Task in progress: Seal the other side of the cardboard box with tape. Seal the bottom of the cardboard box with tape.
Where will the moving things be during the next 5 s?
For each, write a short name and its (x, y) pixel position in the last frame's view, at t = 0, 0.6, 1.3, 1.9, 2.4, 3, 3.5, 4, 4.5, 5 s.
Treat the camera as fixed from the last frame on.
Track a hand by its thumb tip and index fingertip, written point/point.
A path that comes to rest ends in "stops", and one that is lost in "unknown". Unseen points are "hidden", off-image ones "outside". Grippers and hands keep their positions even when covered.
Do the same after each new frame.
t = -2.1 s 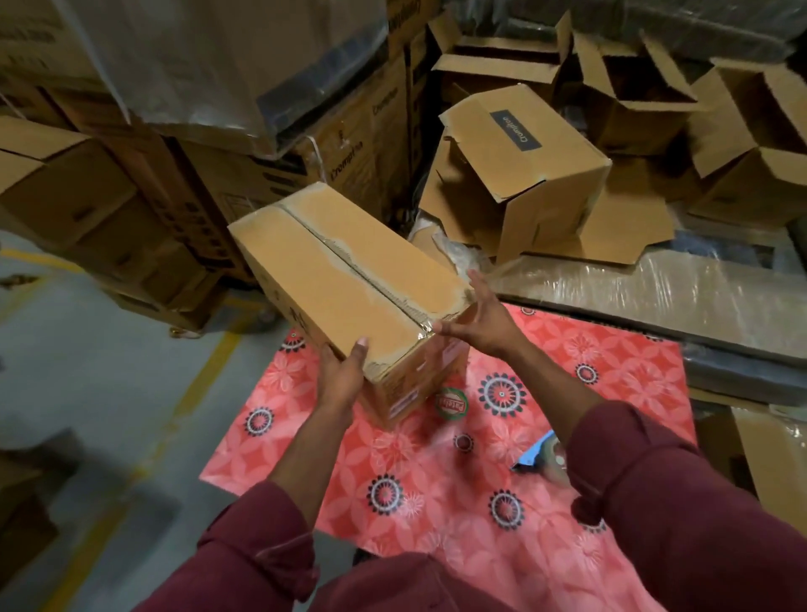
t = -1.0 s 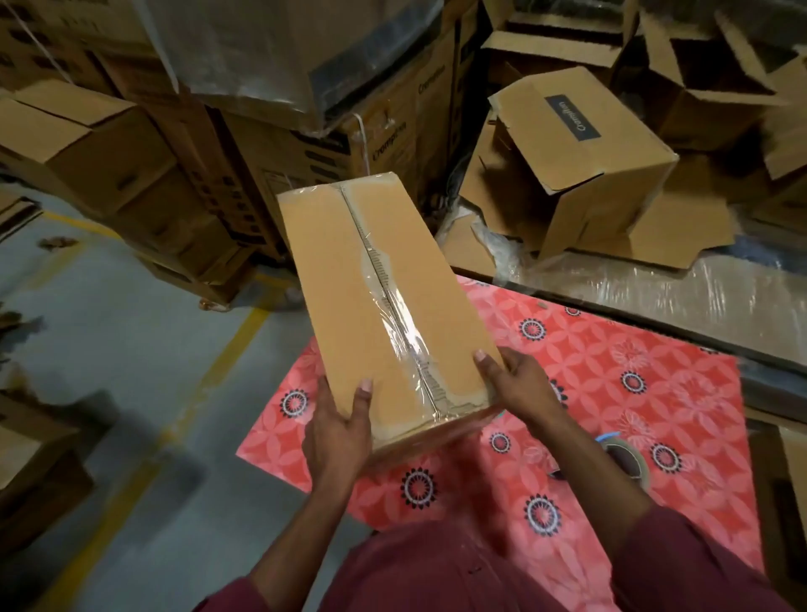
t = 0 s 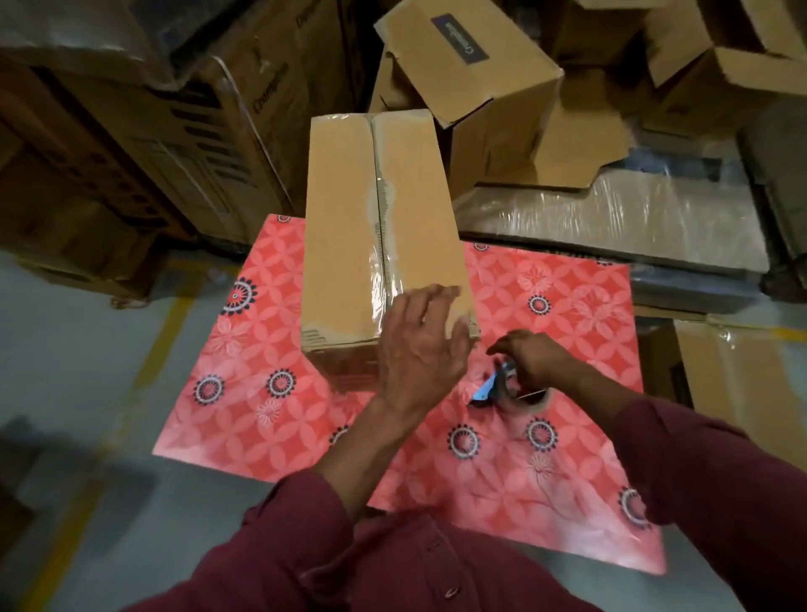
blue tape dispenser with clear tape roll: (511, 389) (526, 404) (347, 391) (249, 366) (334, 338) (341, 330) (338, 337) (313, 345) (369, 342) (427, 334)
left hand: (462, 315)/(454, 289) (467, 429)/(474, 438) (315, 368)/(345, 375) (279, 357)/(274, 366) (277, 371)/(286, 367) (296, 374)/(298, 374) (299, 350)/(308, 361) (326, 371)/(319, 339) (322, 380)/(323, 342) (347, 376)/(340, 338)
right hand: (520, 378)/(492, 356) (526, 397)/(493, 382) (396, 394)/(373, 331) (318, 374)/(307, 316) (382, 351)/(363, 298) (378, 347)/(358, 298) (371, 359)/(350, 306) (331, 365)/(310, 337) (379, 346)/(384, 330) (458, 349)/(424, 329)

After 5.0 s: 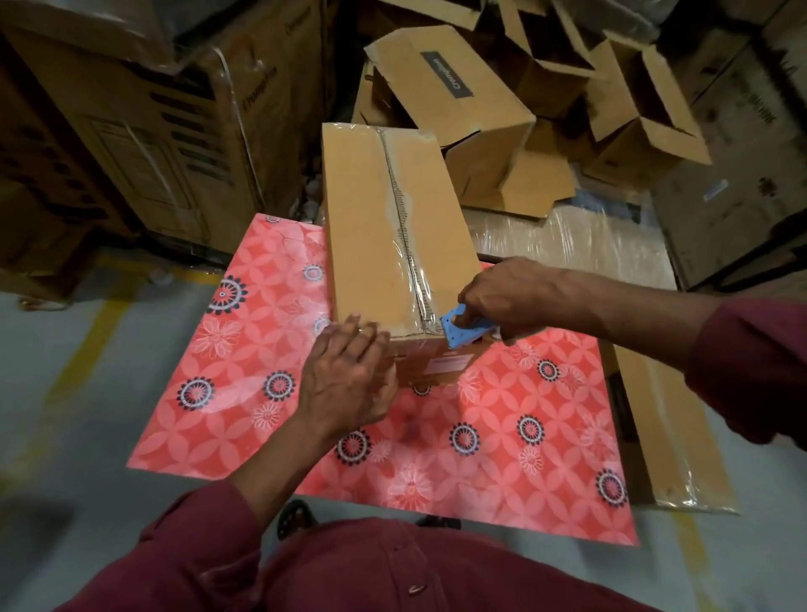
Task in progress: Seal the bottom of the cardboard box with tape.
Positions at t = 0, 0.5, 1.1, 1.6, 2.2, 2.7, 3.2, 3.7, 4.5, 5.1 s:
blue tape dispenser with clear tape roll: (470, 326) (490, 325) (554, 332) (542, 408) (526, 400) (531, 389) stops
left hand: (387, 367)/(377, 331) (443, 378)/(434, 317) (445, 377)/(438, 319) (477, 352)/(466, 310) (505, 373)/(485, 344) (518, 311)/(499, 316) (514, 309)/(481, 313) (513, 308)/(483, 312) (514, 309)/(481, 310) (374, 320)/(393, 296)
right hand: (500, 339)/(464, 323) (506, 330)/(503, 318) (581, 343)/(553, 326) (542, 412)/(525, 402) (509, 397)/(511, 393) (501, 371)/(504, 329) (426, 370)/(469, 348) (490, 336)/(496, 332) (459, 323)/(510, 328) (392, 340)/(443, 305)

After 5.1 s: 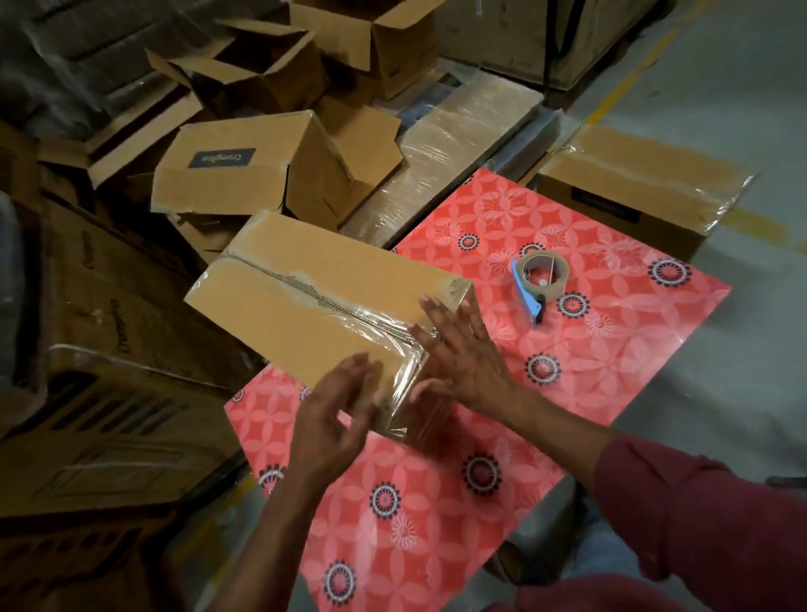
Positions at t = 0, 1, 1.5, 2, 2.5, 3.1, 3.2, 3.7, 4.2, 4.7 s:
brown cardboard box marked boAt: (340, 318) (337, 320) (338, 320) (337, 320) (326, 320) (348, 314) (353, 310) (397, 294) (552, 172) outside
left hand: (381, 394)/(372, 360) (401, 428)/(380, 382) (402, 417)/(379, 384) (382, 424)/(376, 380) (373, 409)/(374, 383) (312, 328)/(286, 343) (312, 314)/(289, 338) (358, 307)/(350, 320) (546, 108)/(528, 109) outside
right hand: (411, 386)/(412, 318) (408, 435)/(408, 348) (408, 425)/(405, 353) (410, 429)/(407, 353) (407, 417)/(407, 350) (381, 233)/(401, 215) (378, 233)/(388, 237) (402, 248)/(389, 228) (585, 91)/(562, 90) outside

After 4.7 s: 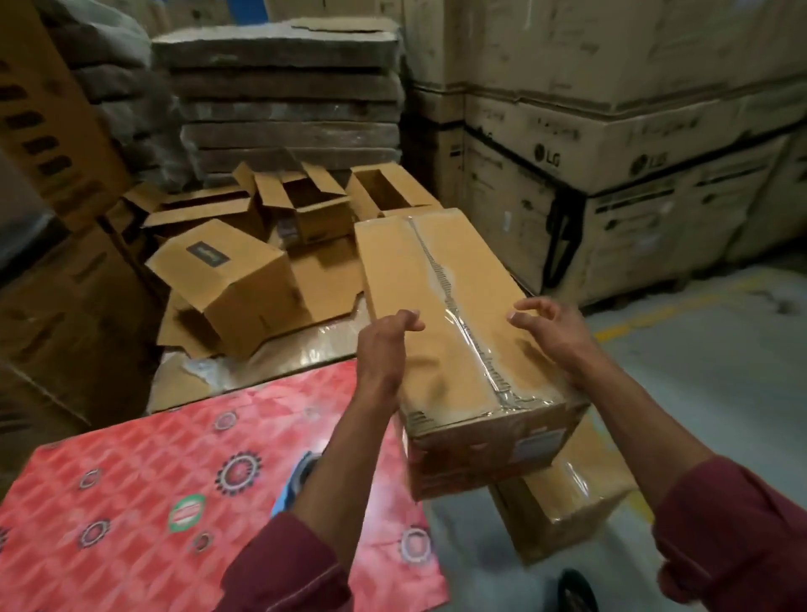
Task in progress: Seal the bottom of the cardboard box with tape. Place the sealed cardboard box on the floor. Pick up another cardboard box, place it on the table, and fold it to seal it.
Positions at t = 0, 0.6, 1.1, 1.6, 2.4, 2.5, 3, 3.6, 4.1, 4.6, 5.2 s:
brown cardboard box marked boAt: (464, 343) (579, 360) (564, 369) (451, 387) stops
brown cardboard box with Crompton label: (227, 284) (227, 284) (227, 284) (227, 284) (227, 284) (227, 284) (239, 278) (207, 325) (165, 419) (150, 440) (146, 497)
left hand: (415, 317)/(426, 325) (565, 369)/(566, 376) (553, 412)/(556, 410) (450, 439)/(455, 436) (228, 305)/(230, 303) (231, 299)/(225, 301) (223, 301)/(223, 307) (175, 266)/(184, 258) (36, 451)/(66, 442) outside outside
right hand: (506, 317)/(511, 311) (620, 360)/(614, 365) (608, 390)/(610, 388) (517, 431)/(510, 429) (282, 275)/(286, 272) (275, 272)/(279, 266) (265, 294)/(269, 267) (206, 383)/(227, 326) (172, 465)/(146, 444) (120, 446)/(102, 440) outside

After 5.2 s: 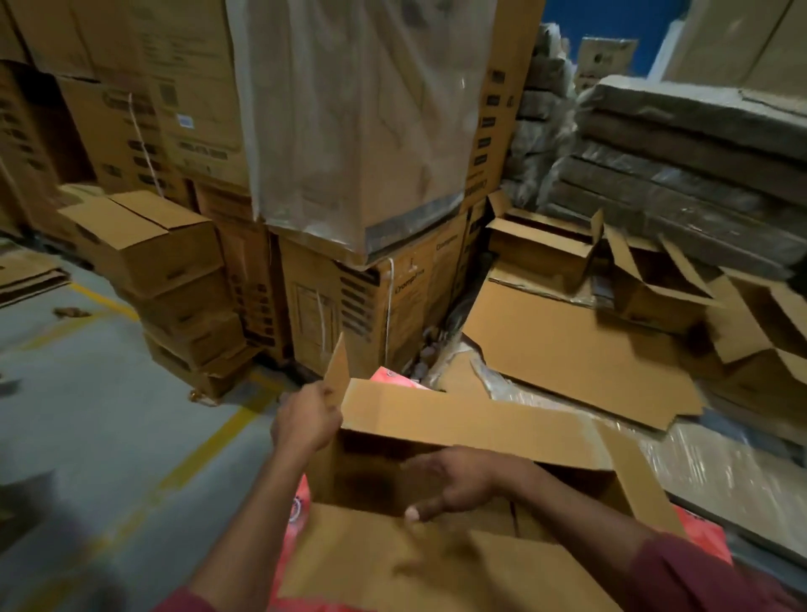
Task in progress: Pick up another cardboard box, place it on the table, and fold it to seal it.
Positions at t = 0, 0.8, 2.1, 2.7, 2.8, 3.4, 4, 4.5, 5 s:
brown cardboard box with Crompton label: (473, 498) (468, 482) (473, 499) (455, 502) (457, 521) (459, 505) (449, 500) (432, 484) (431, 480)
left hand: (339, 407)/(330, 387) (353, 423)/(345, 376) (511, 387)/(506, 362) (520, 385)/(506, 358) (510, 410)/(512, 386) (525, 446)/(516, 440) (530, 522)/(500, 471) (571, 550)/(536, 485) (586, 553)/(541, 487)
right hand: (410, 516)/(400, 469) (384, 395)/(390, 354) (689, 543)/(722, 553) (548, 609)/(555, 525) outside/(537, 542) (560, 502)/(577, 495) (539, 491)/(548, 469) (601, 507)/(595, 496) outside

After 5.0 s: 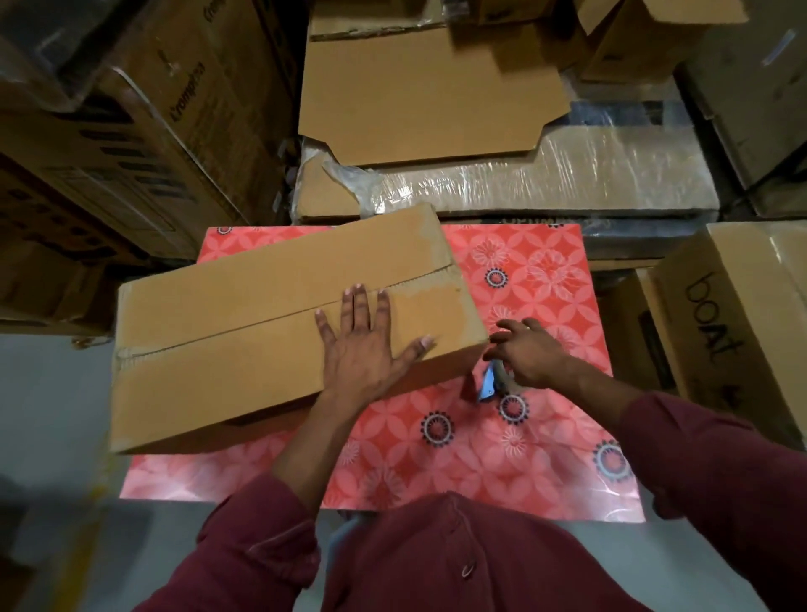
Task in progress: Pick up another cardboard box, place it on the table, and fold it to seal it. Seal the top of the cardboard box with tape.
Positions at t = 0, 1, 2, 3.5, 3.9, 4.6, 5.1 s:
blue tape dispenser with clear tape roll: (502, 377) (387, 332) (3, 312) (108, 329) (94, 337) (81, 340) (136, 336)
left hand: (425, 336)/(379, 291) (298, 343)/(362, 358) (127, 312)/(139, 304) (123, 364)/(129, 384) (113, 359)/(106, 324) (165, 390)/(153, 327) (160, 400)/(152, 331)
right hand: (507, 364)/(485, 356) (431, 303)/(408, 283) (140, 329)/(148, 257) (221, 319)/(196, 292) (196, 332)/(165, 295) (177, 341)/(163, 328) (223, 343)/(225, 325)

